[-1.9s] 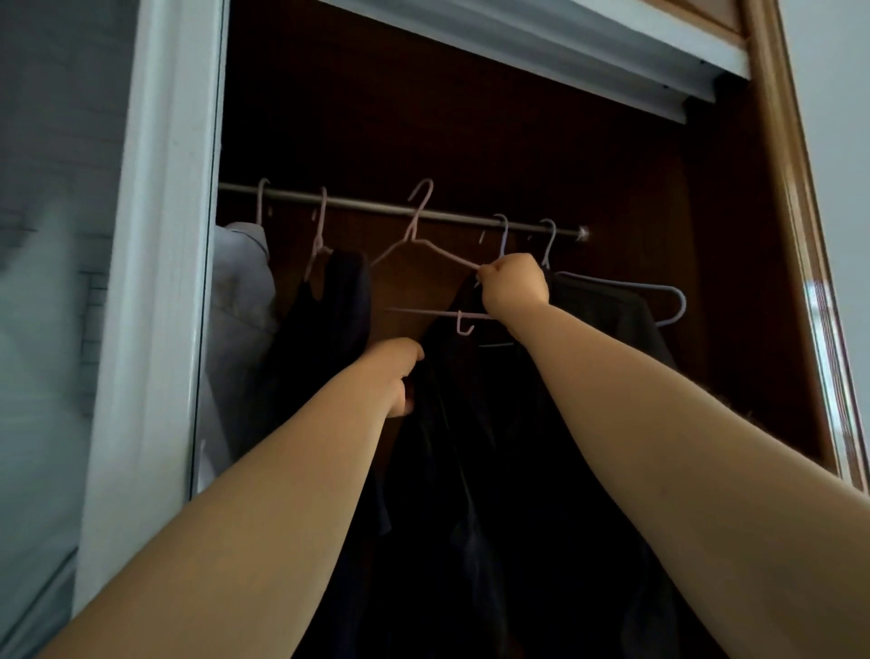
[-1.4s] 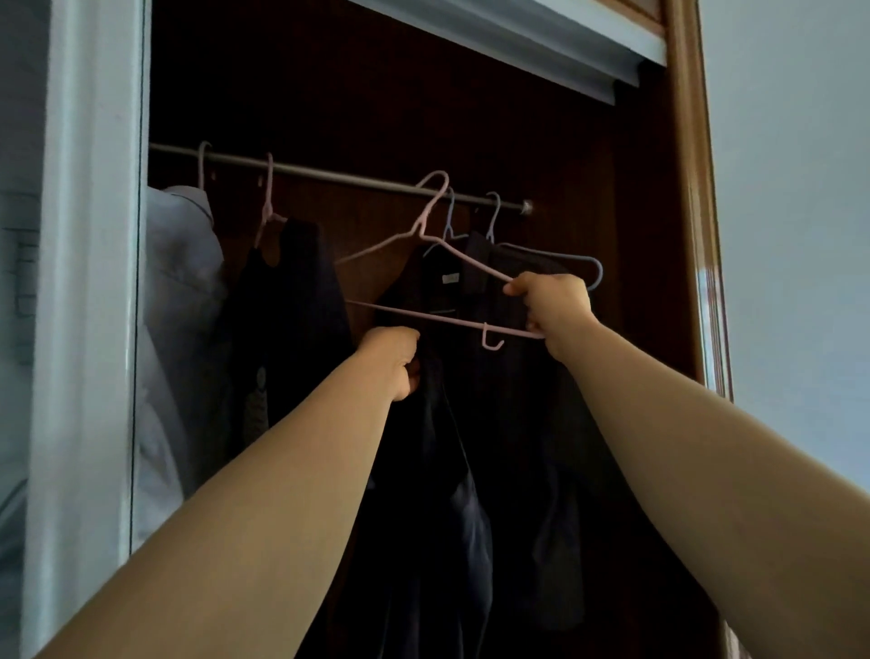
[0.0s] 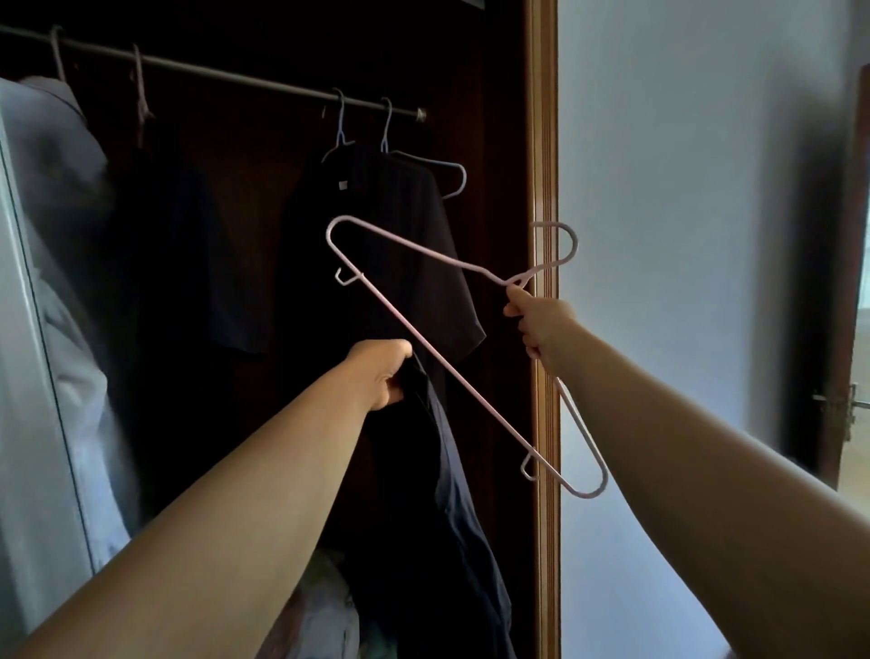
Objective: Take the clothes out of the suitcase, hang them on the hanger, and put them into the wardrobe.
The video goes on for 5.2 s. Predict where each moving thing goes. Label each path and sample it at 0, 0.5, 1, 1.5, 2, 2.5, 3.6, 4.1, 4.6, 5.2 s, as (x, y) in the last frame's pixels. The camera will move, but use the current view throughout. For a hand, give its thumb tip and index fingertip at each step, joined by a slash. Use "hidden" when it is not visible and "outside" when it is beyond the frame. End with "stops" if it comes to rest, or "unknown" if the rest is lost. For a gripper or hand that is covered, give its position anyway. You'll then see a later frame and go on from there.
pink plastic hanger: (503, 284) (529, 334) (513, 341) (495, 325) (534, 312) (487, 321) (473, 260) (432, 262) (418, 284) (381, 301)
black T-shirt: (442, 530) (379, 505) (337, 493) (347, 497) (389, 496) (391, 496) (429, 477) (426, 487) (430, 507) (454, 490)
left hand: (412, 361)/(420, 358) (351, 331)/(350, 327) (327, 302)/(317, 309) (388, 315)/(378, 319) (354, 302)/(351, 307) (428, 311)/(424, 319) (448, 273)/(441, 285) (408, 269)/(400, 288) (390, 284)/(371, 319) (390, 282)/(389, 302)
right hand: (506, 288)/(500, 314) (531, 335)/(531, 359) (517, 341)/(514, 367) (496, 324)/(492, 341) (540, 310)/(534, 328) (487, 321)/(488, 333) (486, 402)/(490, 400) (503, 386)/(495, 389) (534, 376)/(538, 373) (547, 355)/(564, 299)

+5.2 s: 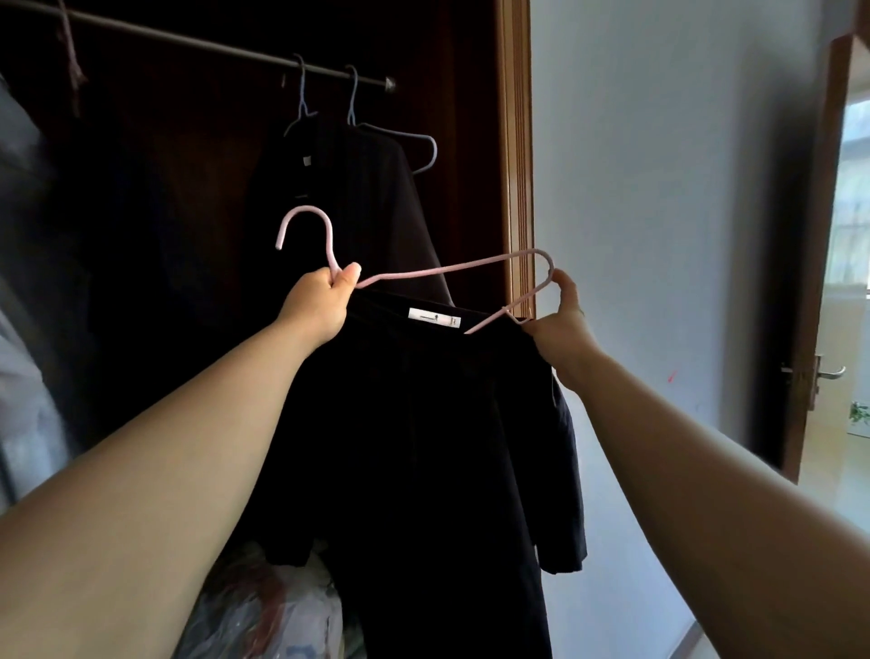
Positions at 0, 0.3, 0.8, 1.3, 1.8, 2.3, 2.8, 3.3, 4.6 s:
pink plastic hanger: (347, 281) (356, 291) (371, 306) (404, 280) (443, 234) (404, 217) (411, 192) (319, 146) (237, 84)
black T-shirt: (428, 476) (423, 471) (427, 471) (425, 470) (443, 448) (428, 433) (420, 416) (355, 369) (298, 249)
left hand: (354, 261)/(356, 283) (365, 275)/(345, 318) (384, 293)/(373, 314) (421, 269)/(398, 303) (316, 269)/(314, 295) (304, 258)/(301, 250) (261, 259)/(268, 263) (291, 236)/(273, 215) (265, 163)/(258, 150)
right hand: (522, 334)/(538, 276) (541, 328)/(551, 327) (566, 314)/(565, 314) (471, 285)/(460, 287) (513, 260)/(515, 262) (533, 253)/(524, 243) (492, 213)/(491, 215) (398, 162)/(400, 161) (298, 90)/(295, 90)

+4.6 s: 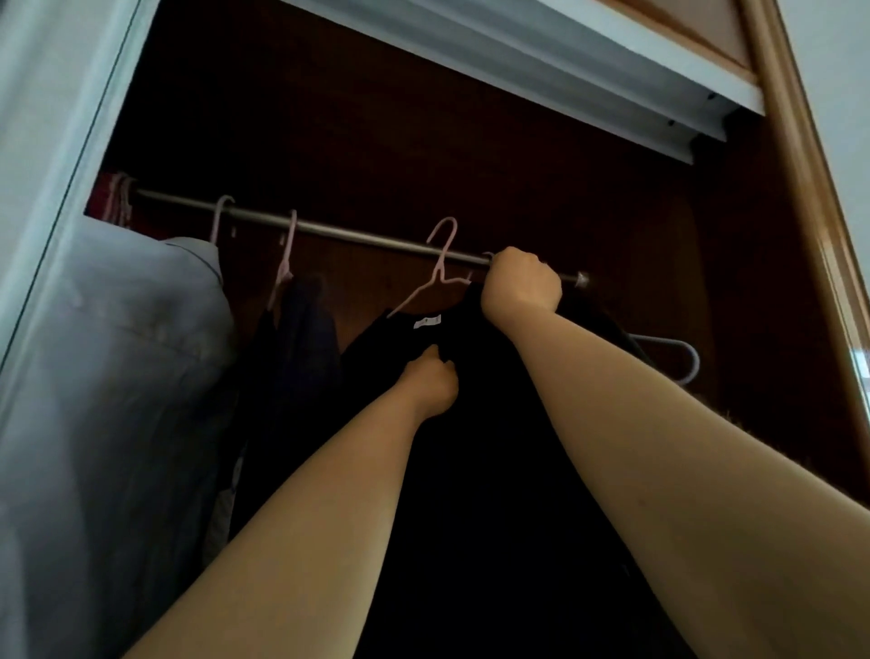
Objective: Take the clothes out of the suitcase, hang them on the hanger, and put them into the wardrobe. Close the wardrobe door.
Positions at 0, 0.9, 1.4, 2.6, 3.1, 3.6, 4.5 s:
pink plastic hanger: (438, 279) (398, 299) (392, 292) (392, 292) (392, 292) (392, 292) hidden
black T-shirt: (476, 489) (458, 545) (461, 624) outside outside outside hidden
patterned glass sliding wardrobe door: (41, 149) (41, 149) (41, 149) outside outside (50, 528) (269, 500)
left hand: (445, 361)/(435, 345) (445, 406)/(426, 385) (472, 414)/(454, 395) outside outside (79, 636)/(46, 623) (590, 605)/(627, 593)
right hand: (503, 284)/(500, 284) (520, 349)/(508, 341) (537, 401)/(533, 380) outside outside outside outside/(649, 642)

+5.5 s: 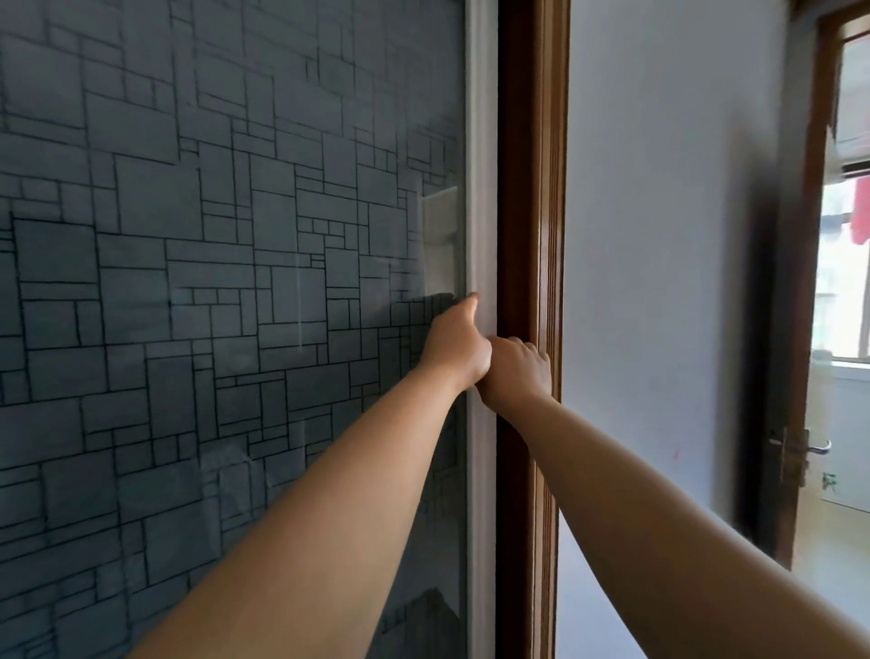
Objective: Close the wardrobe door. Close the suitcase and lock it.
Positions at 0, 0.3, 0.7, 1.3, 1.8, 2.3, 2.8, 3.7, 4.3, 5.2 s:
patterned glass sliding wardrobe door: (245, 326) (241, 341) outside stops
left hand: (467, 337)/(471, 289) (468, 345)/(468, 297) (526, 404)/(520, 368) outside outside outside outside outside outside outside
right hand: (489, 370)/(482, 352) (489, 360)/(492, 367) (604, 424)/(606, 438) outside outside outside outside outside outside outside

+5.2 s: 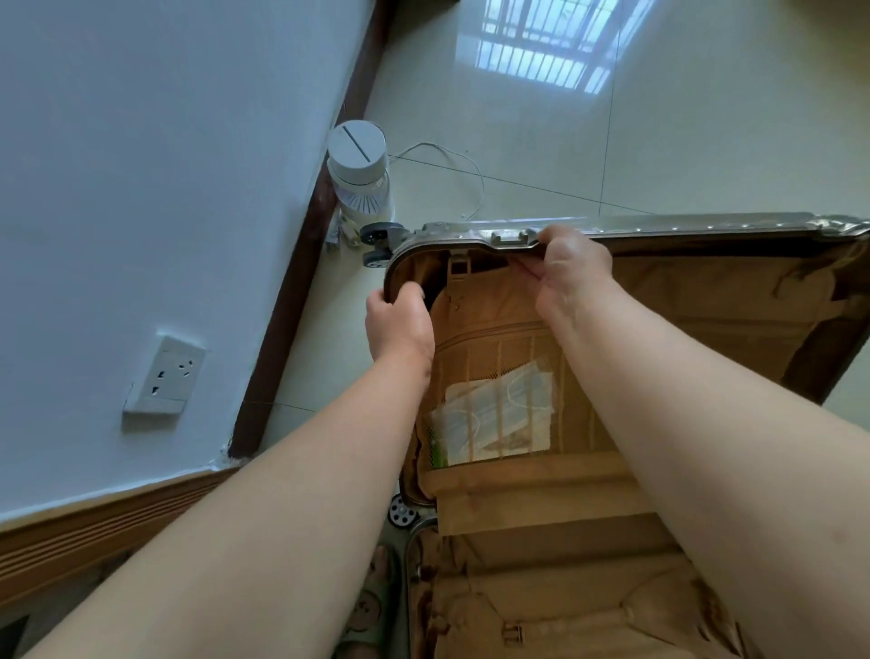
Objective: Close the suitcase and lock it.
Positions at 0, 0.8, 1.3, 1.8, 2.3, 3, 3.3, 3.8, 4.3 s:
ribbed hard-shell suitcase: (598, 462) outside outside outside outside outside outside outside outside
left hand: (408, 293)/(399, 288) outside outside outside outside outside outside outside outside
right hand: (528, 244)/(532, 238) outside/(613, 632) outside outside outside outside outside outside outside

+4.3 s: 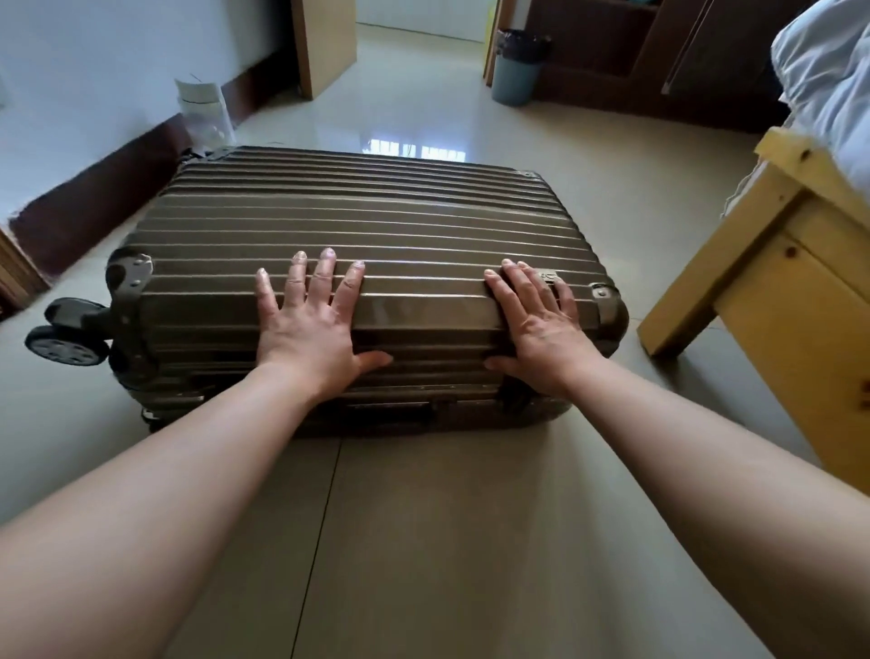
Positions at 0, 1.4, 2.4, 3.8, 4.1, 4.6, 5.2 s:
left hand: (393, 344)/(356, 251) (471, 356)/(482, 274) (464, 361)/(480, 279) (231, 325)/(208, 327) (186, 382)/(175, 404) (223, 390)/(243, 404) (232, 380)/(240, 393)
right hand: (483, 357)/(488, 267) (530, 379)/(524, 394) (529, 381)/(517, 392) (267, 314)/(277, 284) (270, 333)/(268, 262) (287, 356)/(281, 283) (286, 352)/(280, 280)

